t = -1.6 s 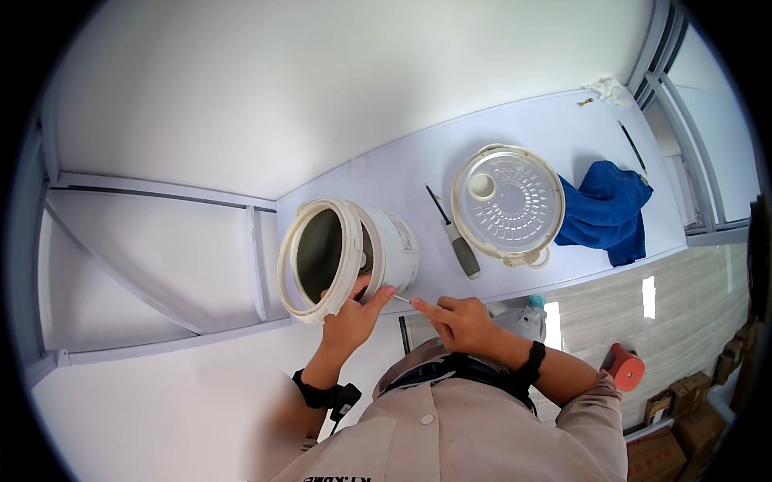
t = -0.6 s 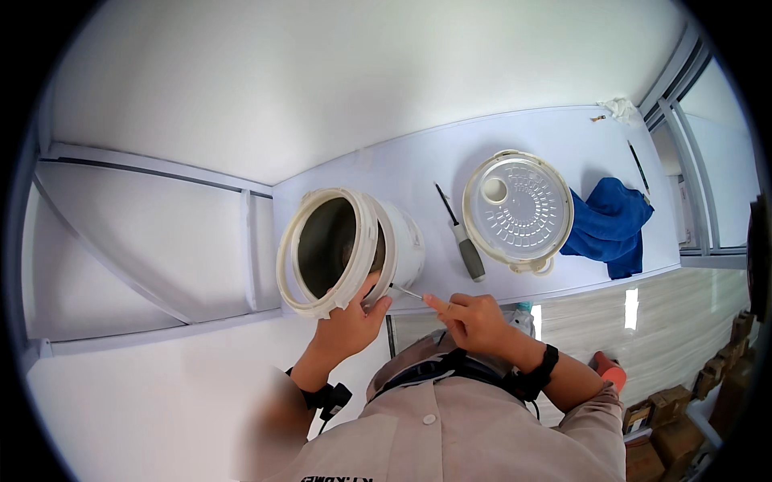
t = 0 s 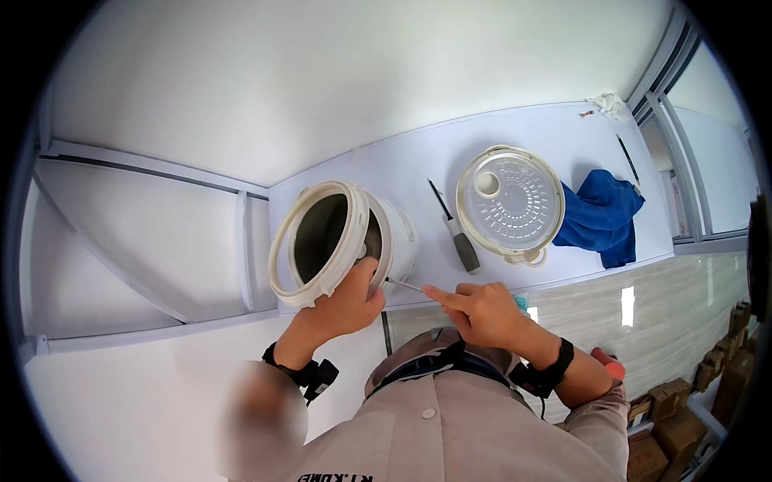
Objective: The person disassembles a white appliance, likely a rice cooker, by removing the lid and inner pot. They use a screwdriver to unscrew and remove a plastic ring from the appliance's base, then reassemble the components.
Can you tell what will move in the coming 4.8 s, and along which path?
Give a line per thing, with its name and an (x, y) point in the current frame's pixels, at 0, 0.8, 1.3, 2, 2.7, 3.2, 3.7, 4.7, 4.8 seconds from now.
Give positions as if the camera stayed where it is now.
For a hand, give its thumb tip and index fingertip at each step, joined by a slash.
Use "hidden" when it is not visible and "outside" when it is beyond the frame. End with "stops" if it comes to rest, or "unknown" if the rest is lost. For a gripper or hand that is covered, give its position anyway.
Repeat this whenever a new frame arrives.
screwdriver with silver shaft and grey-white handle: (439, 295) (433, 310) (433, 302) (425, 300) (421, 297) (420, 299) (429, 296) (430, 238) (430, 237)
left hand: (373, 287)/(374, 271) (374, 290)/(376, 273) (376, 286)/(378, 273) (370, 282)/(373, 261) (368, 286)/(370, 264) (363, 289)/(358, 275) (369, 290)/(367, 267) (382, 303)/(380, 284) (383, 303)/(381, 283)
right hand: (451, 309)/(424, 289) (442, 324)/(421, 303) (444, 316)/(422, 296) (428, 310)/(409, 290) (424, 305)/(404, 287) (429, 305)/(403, 290) (441, 302)/(414, 288) (439, 263)/(431, 240) (438, 260)/(432, 237)

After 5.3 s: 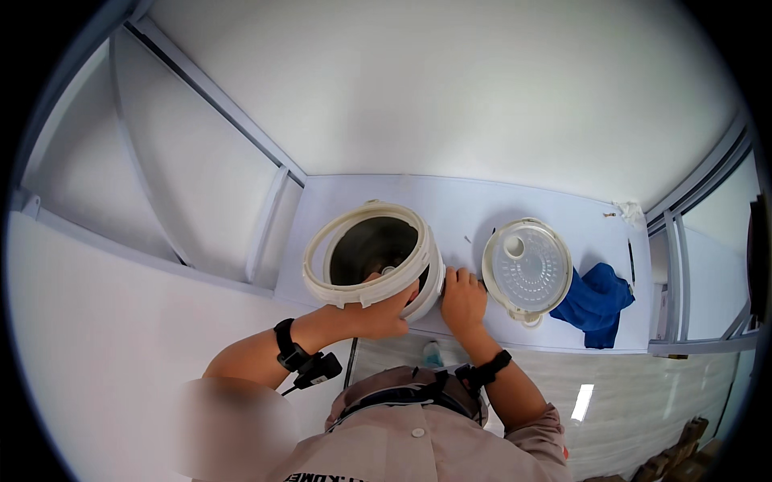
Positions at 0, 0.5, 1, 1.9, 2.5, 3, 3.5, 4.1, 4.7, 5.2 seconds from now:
white rice cooker body: (381, 260) (381, 260) (388, 258) (401, 257) (403, 257) (408, 256) (400, 255) (393, 262) (390, 260) (401, 263)
cream hinged plastic lid ring: (367, 253) (371, 255) (381, 255) (384, 255) (385, 254) (391, 252) (382, 253) (361, 179) (362, 151) (362, 151)
left hand: (397, 319)/(405, 301) (404, 324)/(409, 306) (397, 322)/(407, 306) (397, 323)/(398, 314) (398, 323)/(399, 315) (408, 322)/(408, 313) (413, 321)/(412, 307) (414, 322)/(409, 298) (378, 308)/(355, 283) (365, 307)/(348, 286)
right hand: (450, 287)/(451, 275) (413, 325)/(414, 296) (407, 326)/(401, 293) (411, 323)/(408, 303) (415, 321)/(404, 299) (423, 319)/(412, 300) (435, 314)/(421, 298) (424, 222)/(417, 181) (457, 215)/(449, 189) (479, 280)/(482, 270)

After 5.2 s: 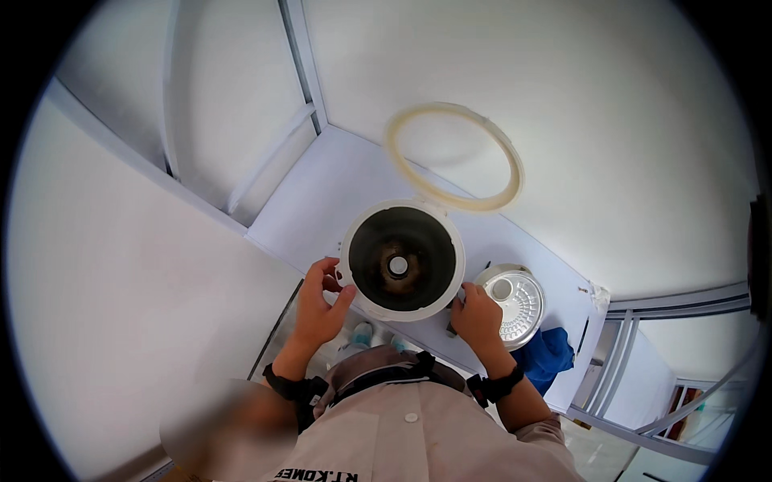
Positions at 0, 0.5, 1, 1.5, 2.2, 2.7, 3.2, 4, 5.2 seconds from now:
white rice cooker body: (402, 260) (404, 260) (403, 257) (413, 258) (427, 261) (425, 281) (427, 279) (429, 279) (414, 253)
screwdriver with silver shaft and grey-white handle: hidden hidden hidden (515, 265) (496, 282) (480, 259) (483, 261) (462, 292) (426, 320)
cream hinged plastic lid ring: (455, 157) (455, 157) (455, 157) (448, 149) (426, 146) (406, 164) (400, 164) (401, 170) (406, 170)
left hand: (350, 288)/(338, 261) (345, 295)/(352, 260) (351, 297)/(349, 275) (371, 306)/(378, 288) (416, 300)/(424, 270) (419, 288)/(436, 267) (426, 296)/(433, 271) (433, 311)/(438, 288) (422, 306)/(421, 295)
right hand: (457, 299)/(463, 291) (445, 297)/(446, 289) (463, 278)/(469, 274) (533, 294)/(526, 280) (507, 319)/(503, 288) (485, 297)/(487, 269) (477, 287)/(478, 276) (460, 300)/(477, 290) (429, 305)/(449, 305)

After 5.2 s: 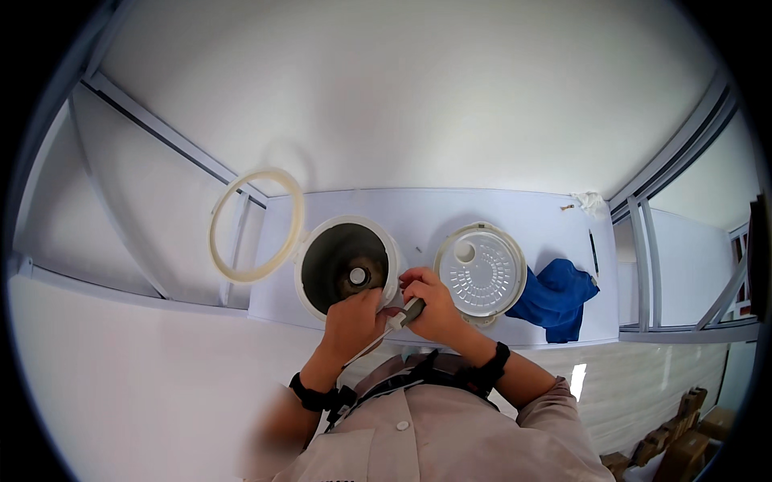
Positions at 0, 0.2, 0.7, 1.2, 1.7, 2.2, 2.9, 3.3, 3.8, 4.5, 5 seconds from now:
screwdriver with silver shaft and grey-white handle: (397, 321) (404, 303) (414, 278) (418, 276) (423, 280) (447, 280) (438, 309) (445, 297) (416, 349) (415, 333) (411, 344)
cream hinged plastic lid ring: (256, 227) (256, 226) (255, 226) (261, 221) (260, 220) (258, 222) (255, 230) (263, 226) (280, 221) (277, 211) (302, 216)
left hand: (385, 311)/(379, 301) (388, 309)/(379, 302) (386, 311)/(378, 300) (390, 309)/(380, 301) (396, 301)/(386, 280) (399, 296)/(384, 281) (402, 308)/(390, 298) (405, 305)/(392, 287) (343, 327)/(335, 314) (356, 308)/(341, 302) (359, 305)/(343, 299)
right hand: (394, 306)/(409, 298) (396, 303)/(405, 294) (401, 295)/(397, 280) (402, 294)/(399, 281) (412, 298)/(406, 285) (407, 275)/(404, 254) (414, 279)/(408, 261) (414, 275)/(411, 260) (385, 327)/(377, 307) (384, 315)/(375, 296) (383, 329)/(375, 310)

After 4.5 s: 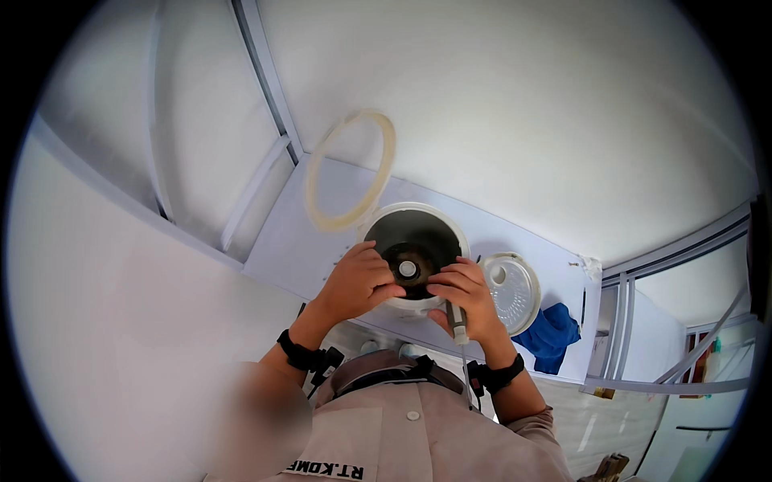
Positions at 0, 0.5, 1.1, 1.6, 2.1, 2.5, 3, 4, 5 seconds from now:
screwdriver with silver shaft and grey-white handle: (461, 335) (447, 345) (447, 346) (446, 349) (441, 347) (478, 349) (468, 351) (473, 342) (496, 340)
cream hinged plastic lid ring: (351, 170) (373, 186) (416, 248) (418, 248) (417, 246) (418, 239) (410, 224) (419, 224) (427, 249)
left hand: (399, 297)/(385, 287) (402, 295)/(387, 285) (410, 322)/(408, 300) (410, 317)/(417, 294) (407, 314)/(416, 294) (422, 310)/(426, 288) (421, 294)/(425, 270) (440, 297)/(434, 275) (432, 339)/(453, 318)
right hand: (429, 312)/(433, 291) (419, 325)/(422, 305) (425, 321)/(427, 307) (430, 313)/(435, 303) (427, 314)/(434, 305) (474, 314)/(483, 303) (457, 358)/(474, 340) (467, 353)/(470, 331) (488, 348)/(495, 332)

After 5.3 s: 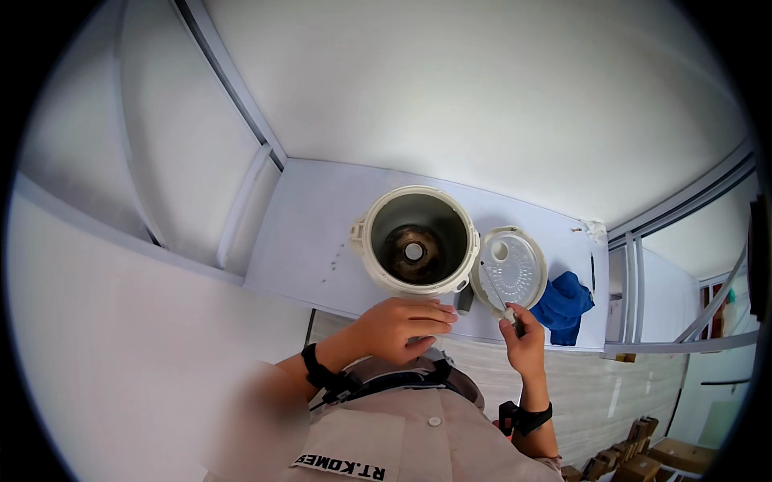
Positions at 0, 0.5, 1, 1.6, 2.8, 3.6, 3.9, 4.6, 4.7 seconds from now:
screwdriver with silver shaft and grey-white handle: (508, 313) (496, 323) (484, 330) (479, 321) (463, 339) (458, 334) (460, 328) (457, 322) (458, 321)
cream hinged plastic lid ring: (419, 240) (418, 240) (411, 216) (421, 216) (414, 239) (419, 245) (418, 245) (410, 241) (411, 241)
left hand: (428, 339)/(447, 327) (406, 307)/(395, 282) (425, 274)/(405, 241) (435, 282)/(411, 256) (428, 305)/(407, 290) (435, 305)/(416, 295) (433, 301)/(415, 295) stops
right hand: (501, 322)/(505, 307) (488, 334)/(493, 313) (478, 341)/(485, 315) (478, 329)/(477, 307) (461, 350)/(459, 329) (455, 350)/(456, 319) (460, 345)/(457, 312) (461, 338)/(454, 307) (460, 337)/(455, 306)

